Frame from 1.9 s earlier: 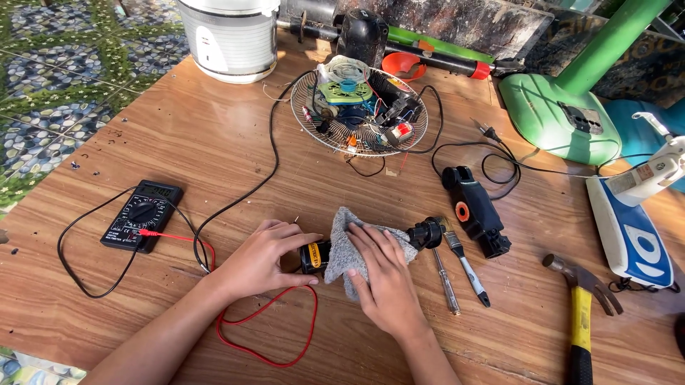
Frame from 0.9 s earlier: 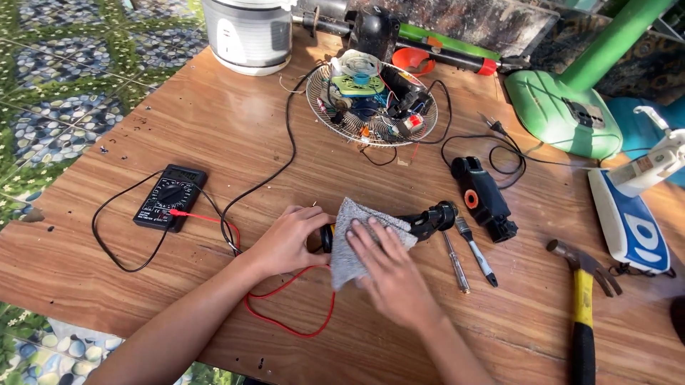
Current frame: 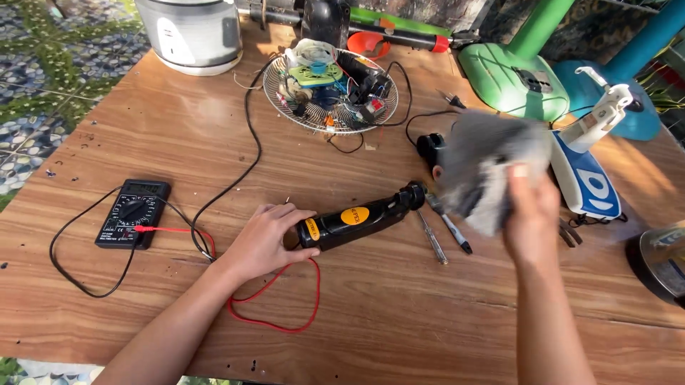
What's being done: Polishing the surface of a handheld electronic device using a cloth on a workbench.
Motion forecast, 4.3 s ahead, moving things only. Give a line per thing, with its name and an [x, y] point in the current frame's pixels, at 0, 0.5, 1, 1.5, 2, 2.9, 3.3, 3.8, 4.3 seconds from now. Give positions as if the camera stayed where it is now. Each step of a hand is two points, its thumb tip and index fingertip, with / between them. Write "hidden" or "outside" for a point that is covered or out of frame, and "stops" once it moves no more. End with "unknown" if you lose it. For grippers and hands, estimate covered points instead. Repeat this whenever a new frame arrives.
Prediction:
gray cloth: [487, 166] [405, 200] [392, 188] [405, 187] [398, 191] [338, 218] [336, 216] [342, 214] [294, 224]
right hand: [516, 168]/[504, 159] [409, 193]/[404, 174] [396, 175]/[404, 189] [412, 170]/[415, 192] [400, 179]/[411, 193] [322, 245]/[316, 212] [315, 243]/[332, 200] [348, 221]/[350, 193] [292, 249]/[291, 215]

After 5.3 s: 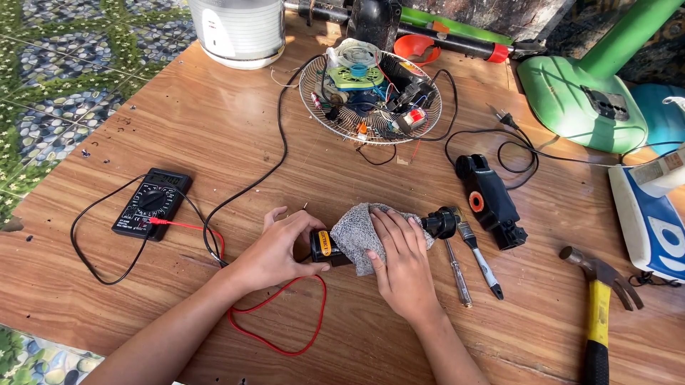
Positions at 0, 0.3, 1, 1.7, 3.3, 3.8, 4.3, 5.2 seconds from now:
gray cloth: [366, 233] [365, 233] [365, 235] [333, 248] [370, 249] [370, 249] [370, 249] [354, 243]
long black device with yellow labels: [383, 235] [383, 236] [383, 236] [388, 239] [385, 245] [380, 243] [375, 248] [385, 238]
left hand: [324, 273]/[324, 232] [328, 271]/[324, 234] [330, 272]/[325, 235] [323, 269]/[307, 246] [326, 283]/[325, 240] [326, 275]/[324, 232] [324, 284]/[315, 243] [330, 280]/[326, 237]
right hand: [368, 249]/[371, 216] [370, 249]/[372, 218] [370, 250]/[373, 219] [340, 277]/[333, 239] unknown

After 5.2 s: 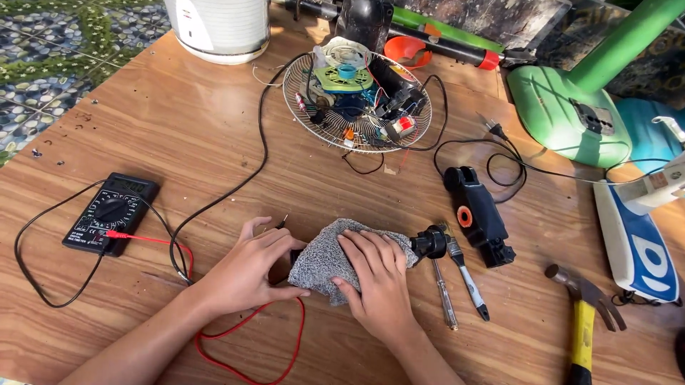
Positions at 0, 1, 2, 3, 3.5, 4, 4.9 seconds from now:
gray cloth: [337, 257] [331, 258] [319, 265] [304, 273] [299, 274] [318, 267] [303, 267]
left hand: [310, 298]/[307, 251] [308, 291]/[296, 259] [305, 292]/[296, 261] [296, 287]/[301, 255] [292, 278]/[293, 266] [304, 295]/[289, 267] [301, 286]/[296, 262]
right hand: [333, 276]/[340, 238] [329, 276]/[337, 238] [326, 293]/[315, 254] [317, 309]/[304, 268] [315, 309]/[305, 268] [324, 288]/[322, 247] [328, 295]/[301, 260]

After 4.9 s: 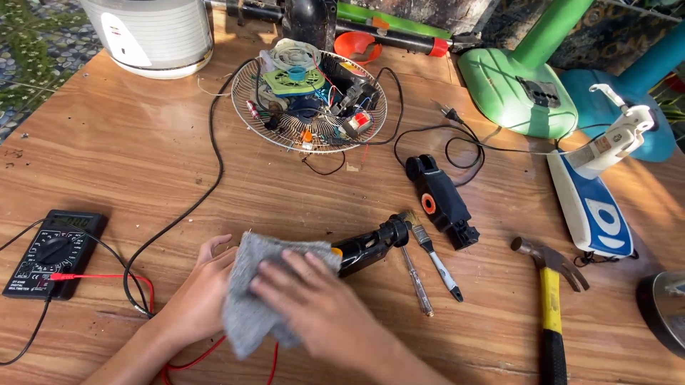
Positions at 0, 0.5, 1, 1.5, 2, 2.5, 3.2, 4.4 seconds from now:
gray cloth: [268, 283] [290, 273] [282, 272] [269, 280] [261, 287] [290, 274] [284, 290] [267, 287]
right hand: [294, 309]/[259, 278] [299, 298]/[285, 263] [286, 296]/[274, 262] [286, 306]/[268, 271] [285, 314]/[262, 285] [306, 295]/[294, 264] [305, 308]/[282, 284] [298, 311]/[271, 278]

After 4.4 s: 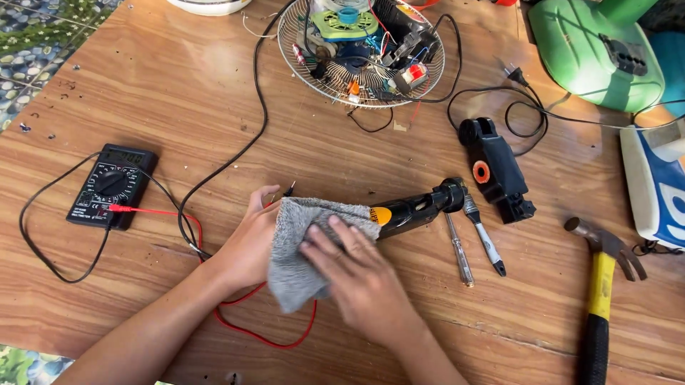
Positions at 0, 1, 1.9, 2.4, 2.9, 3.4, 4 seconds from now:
gray cloth: [310, 244] [366, 208] [337, 222] [369, 208] [355, 215] [352, 213] [352, 220]
long black device with yellow labels: [378, 219] [376, 197] [363, 193] [369, 208] [371, 211] stops
left hand: [308, 248]/[304, 232] [314, 234]/[310, 196] [306, 227]/[302, 195] [311, 245]/[311, 203] [312, 251]/[308, 212] [312, 253]/[310, 212] [311, 259]/[313, 210]
right hand: [339, 270]/[316, 236] [376, 244]/[369, 206] [361, 251]/[346, 218] [375, 242]/[368, 202] [363, 248]/[350, 214] [357, 245]/[354, 209] [344, 262]/[356, 212]

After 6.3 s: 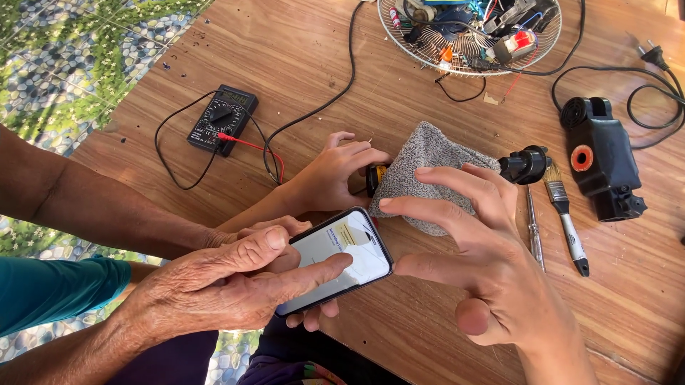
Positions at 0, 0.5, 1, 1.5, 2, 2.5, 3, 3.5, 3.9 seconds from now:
gray cloth: [430, 176] [427, 176] [420, 169] [422, 168] [436, 157] [412, 170] [400, 179] [393, 167] [401, 169]
long black device with yellow labels: [456, 174] [455, 174] [449, 173] [432, 178] [441, 172] [445, 177] [448, 187] [440, 185] [447, 184]
left hand: [283, 230]/[331, 269] [254, 233]/[273, 271] [380, 211]/[382, 163] [368, 207]/[368, 165] [374, 207]/[377, 163] [372, 207]/[367, 171] [377, 214]/[380, 173] [357, 206]/[372, 177] [371, 204]/[374, 171]
right hand: [475, 329]/[394, 285] [395, 217]/[420, 157] [399, 193]/[411, 155] [394, 195]/[415, 151] [414, 179]/[436, 153] [407, 178]/[431, 161] [391, 195]/[396, 171] [354, 204]/[391, 144] [385, 194]/[392, 153]

